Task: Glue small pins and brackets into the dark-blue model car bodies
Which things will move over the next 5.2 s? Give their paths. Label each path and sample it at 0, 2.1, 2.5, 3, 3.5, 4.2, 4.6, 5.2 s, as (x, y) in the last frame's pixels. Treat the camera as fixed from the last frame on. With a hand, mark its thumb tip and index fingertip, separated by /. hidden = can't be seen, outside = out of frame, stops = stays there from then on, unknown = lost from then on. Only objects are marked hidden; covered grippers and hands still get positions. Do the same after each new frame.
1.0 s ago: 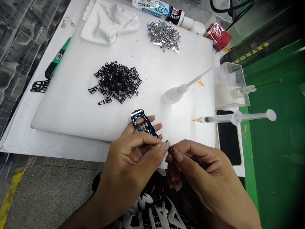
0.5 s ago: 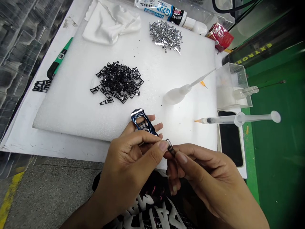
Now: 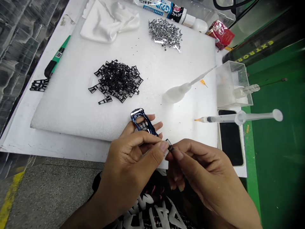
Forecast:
dark-blue model car body: (144, 125) (162, 172) (153, 167) (154, 143) (163, 134) (162, 132) (163, 134) (172, 140)
small black bracket: (170, 146) (203, 56) stops
left hand: (171, 140)/(175, 149) (166, 169)/(178, 163) (163, 155)/(174, 158) (146, 128)/(159, 120) (155, 123)/(157, 109) (156, 124)/(159, 110) (154, 125)/(156, 113) (160, 144)/(171, 126)
right hand: (172, 151)/(169, 164) (122, 105)/(116, 115) (107, 97)/(107, 109) unknown

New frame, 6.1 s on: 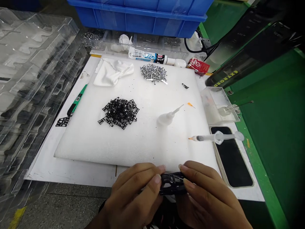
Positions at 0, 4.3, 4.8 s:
dark-blue model car body: (172, 183) (166, 158) (162, 163)
small silver pin: hidden (174, 147) (162, 146)
left hand: (159, 178)/(179, 175) (174, 144)/(173, 143) (167, 143)/(170, 151)
right hand: (178, 185)/(177, 184) (181, 153)/(178, 151) (170, 145)/(168, 146)

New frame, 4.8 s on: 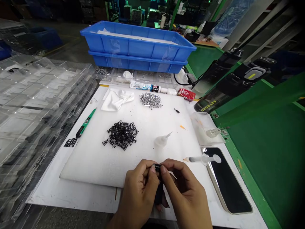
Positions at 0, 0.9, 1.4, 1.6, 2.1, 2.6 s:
dark-blue model car body: (158, 183) (143, 187) (140, 189) stops
white glue bottle with long nozzle: (162, 141) (165, 145) (187, 178) (184, 179) (180, 179) (179, 179)
left hand: (161, 164)/(165, 172) (151, 175)/(155, 183) (150, 179)/(155, 182) (150, 180)/(154, 184) stops
right hand: (163, 166)/(163, 167) (162, 141)/(162, 132) (177, 160)/(186, 174) (175, 163)/(189, 184) (173, 164)/(186, 189) (173, 164)/(185, 189)

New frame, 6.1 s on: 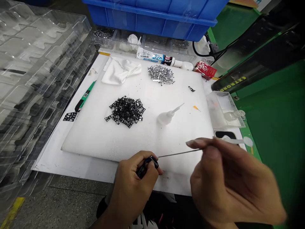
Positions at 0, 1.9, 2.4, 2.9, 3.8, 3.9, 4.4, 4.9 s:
dark-blue model car body: (147, 167) (146, 168) (145, 166) (167, 162) (167, 159) stops
clear syringe with orange tip: (225, 141) (225, 141) (225, 141) (275, 141) (208, 153) (208, 152) (211, 157) (214, 158)
thin metal needle: (181, 153) hidden hidden hidden (254, 114) stops
left hand: (157, 159)/(160, 163) (159, 159)/(160, 166) (155, 156)/(159, 159) (162, 153)/(164, 136) stops
right hand: (198, 151)/(209, 138) outside (212, 154)/(215, 134) unknown

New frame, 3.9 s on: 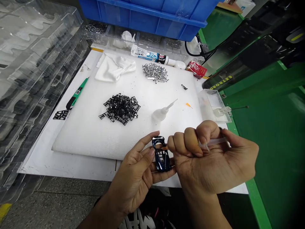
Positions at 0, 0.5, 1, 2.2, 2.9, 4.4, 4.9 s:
dark-blue model car body: (161, 154) (161, 154) (161, 154) (161, 154) (160, 152) (144, 173) (119, 163)
clear syringe with orange tip: (199, 145) (202, 149) (205, 150) hidden (209, 154) hidden (210, 140)
left hand: (157, 147)/(157, 131) (157, 146)/(156, 131) (157, 147)/(157, 131) (156, 147)/(156, 130) (157, 147)/(156, 129) (134, 160)/(140, 143) (109, 156)/(113, 137)
right hand: (230, 126)/(209, 146) (232, 128)/(213, 150) (238, 130)/(216, 152) unknown

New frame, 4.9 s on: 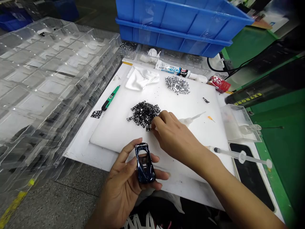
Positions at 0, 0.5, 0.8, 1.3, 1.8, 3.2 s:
dark-blue model car body: (145, 163) (157, 157) (171, 161) (171, 161) (179, 158) (190, 173)
small black bracket: hidden (184, 148) (178, 166) (173, 165) hidden hidden
left hand: (138, 155)/(138, 139) (153, 150)/(149, 134) (166, 155)/(162, 140) (168, 155)/(165, 140) (173, 151)/(170, 136) (179, 177)/(204, 170)
right hand: (157, 129)/(154, 128) (187, 158)/(189, 153) (189, 179)/(183, 167) (187, 177)/(177, 167) (197, 179)/(190, 157) (198, 177)/(208, 179)

